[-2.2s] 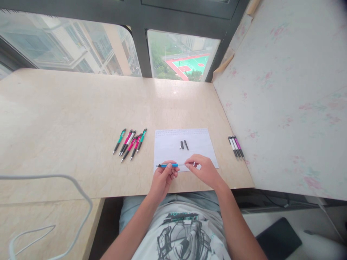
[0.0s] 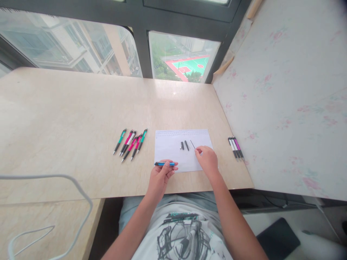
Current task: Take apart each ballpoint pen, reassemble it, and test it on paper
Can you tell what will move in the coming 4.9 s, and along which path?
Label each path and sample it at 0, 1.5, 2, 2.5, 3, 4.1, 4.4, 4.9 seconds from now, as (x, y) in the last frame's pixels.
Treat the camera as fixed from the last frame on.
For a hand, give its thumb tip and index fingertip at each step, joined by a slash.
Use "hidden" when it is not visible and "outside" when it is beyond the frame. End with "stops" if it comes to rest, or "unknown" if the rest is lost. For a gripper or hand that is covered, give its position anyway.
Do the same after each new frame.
blue pen barrel with black clip: (165, 164) (167, 162) (169, 166) (171, 165) (174, 161) (197, 145) stops
small white clicker piece: hidden (179, 163) (192, 146) hidden hidden hidden hidden hidden
left hand: (169, 163)/(171, 162) (172, 161)/(172, 162) (174, 164)/(176, 166) (174, 164)/(176, 165) (176, 164)/(175, 162) (174, 166)/(175, 164) (173, 171)/(176, 170) (173, 171)/(176, 170)
right hand: (197, 151)/(196, 153) (182, 164)/(181, 163) (195, 148)/(192, 147) (180, 170)/(176, 167) (181, 169)/(179, 169) (202, 152)/(203, 153) (200, 164)/(199, 168) (198, 166)/(197, 171)

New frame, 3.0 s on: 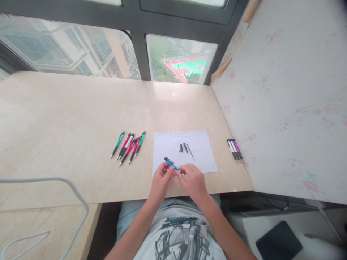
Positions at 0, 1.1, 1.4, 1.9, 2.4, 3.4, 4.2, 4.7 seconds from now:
blue pen barrel with black clip: (172, 164) (196, 148) (196, 148) (196, 148) (197, 148) (171, 164) stops
left hand: (174, 168)/(174, 165) (173, 169)/(174, 167) (172, 174)/(175, 173) (172, 174)/(174, 173) (170, 175)/(175, 173) (173, 164)/(174, 163) stops
right hand: (179, 172)/(178, 172) (201, 155)/(202, 155) (199, 167)/(198, 171) (197, 169)/(196, 173) (198, 154)/(199, 153) (193, 163)/(190, 163) (195, 150)/(192, 150) (195, 150)/(192, 149)

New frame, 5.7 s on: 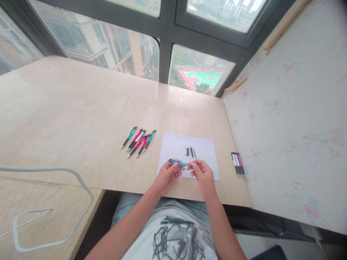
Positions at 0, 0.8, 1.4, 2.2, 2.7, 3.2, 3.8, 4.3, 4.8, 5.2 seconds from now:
thin ink refill: (195, 154) (195, 154) (195, 154) (195, 155) (199, 156) (199, 167) (199, 167) (190, 164) stops
right hand: (194, 164)/(192, 164) (188, 168)/(186, 167) (189, 167)/(186, 167) (202, 163)/(200, 165) (205, 165)/(205, 162) (210, 172)/(209, 172) (211, 172)/(209, 172) (197, 166)/(195, 167) (193, 164)/(195, 171) (189, 169)/(189, 164)

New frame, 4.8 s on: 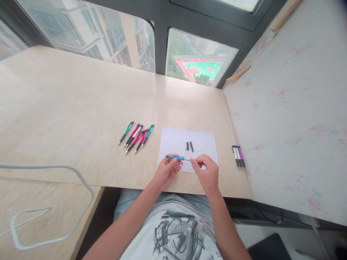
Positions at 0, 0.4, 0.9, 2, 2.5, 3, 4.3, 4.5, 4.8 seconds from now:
small metal spring: hidden hidden hidden (198, 159) (197, 164) (200, 164) (190, 163) stops
right hand: (192, 160)/(195, 167) (189, 164)/(188, 159) (197, 150)/(192, 145) (201, 158)/(198, 158) (200, 166)/(198, 164) (203, 166)/(201, 166) (193, 165)/(189, 164) (194, 163)/(190, 159) (194, 150)/(192, 148)

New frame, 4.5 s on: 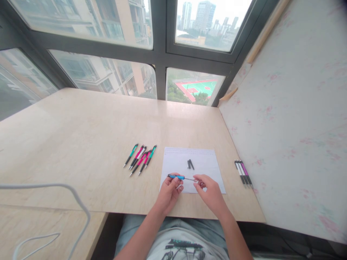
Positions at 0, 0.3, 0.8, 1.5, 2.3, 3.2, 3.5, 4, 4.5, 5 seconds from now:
black lower pen barrel: (192, 165) (192, 165) (201, 165) (205, 184) (192, 182) stops
right hand: (197, 183)/(193, 178) (197, 169)/(194, 166) (203, 169)/(203, 170) (212, 188)/(209, 186) (198, 184)/(197, 187) (196, 181)/(197, 190) (196, 182)/(195, 190) (196, 183)/(196, 189) (195, 183)/(197, 193) (193, 169)/(193, 164)

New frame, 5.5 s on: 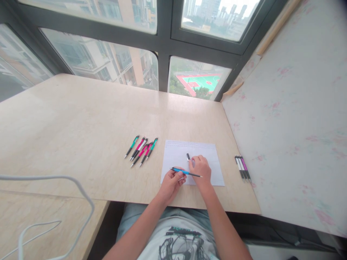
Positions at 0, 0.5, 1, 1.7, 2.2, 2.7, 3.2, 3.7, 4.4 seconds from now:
black rubber grip sleeve: (188, 157) (190, 157) (199, 160) (209, 176) (205, 177) (202, 176) (195, 175) (193, 174) (193, 173)
right hand: (191, 161)/(191, 162) (195, 161)/(194, 160) (202, 164)/(201, 163) (215, 178)/(214, 179) (212, 180)/(212, 181) (208, 179)/(208, 181) (201, 178)/(201, 178) (197, 177)/(197, 176) (192, 166)/(191, 163)

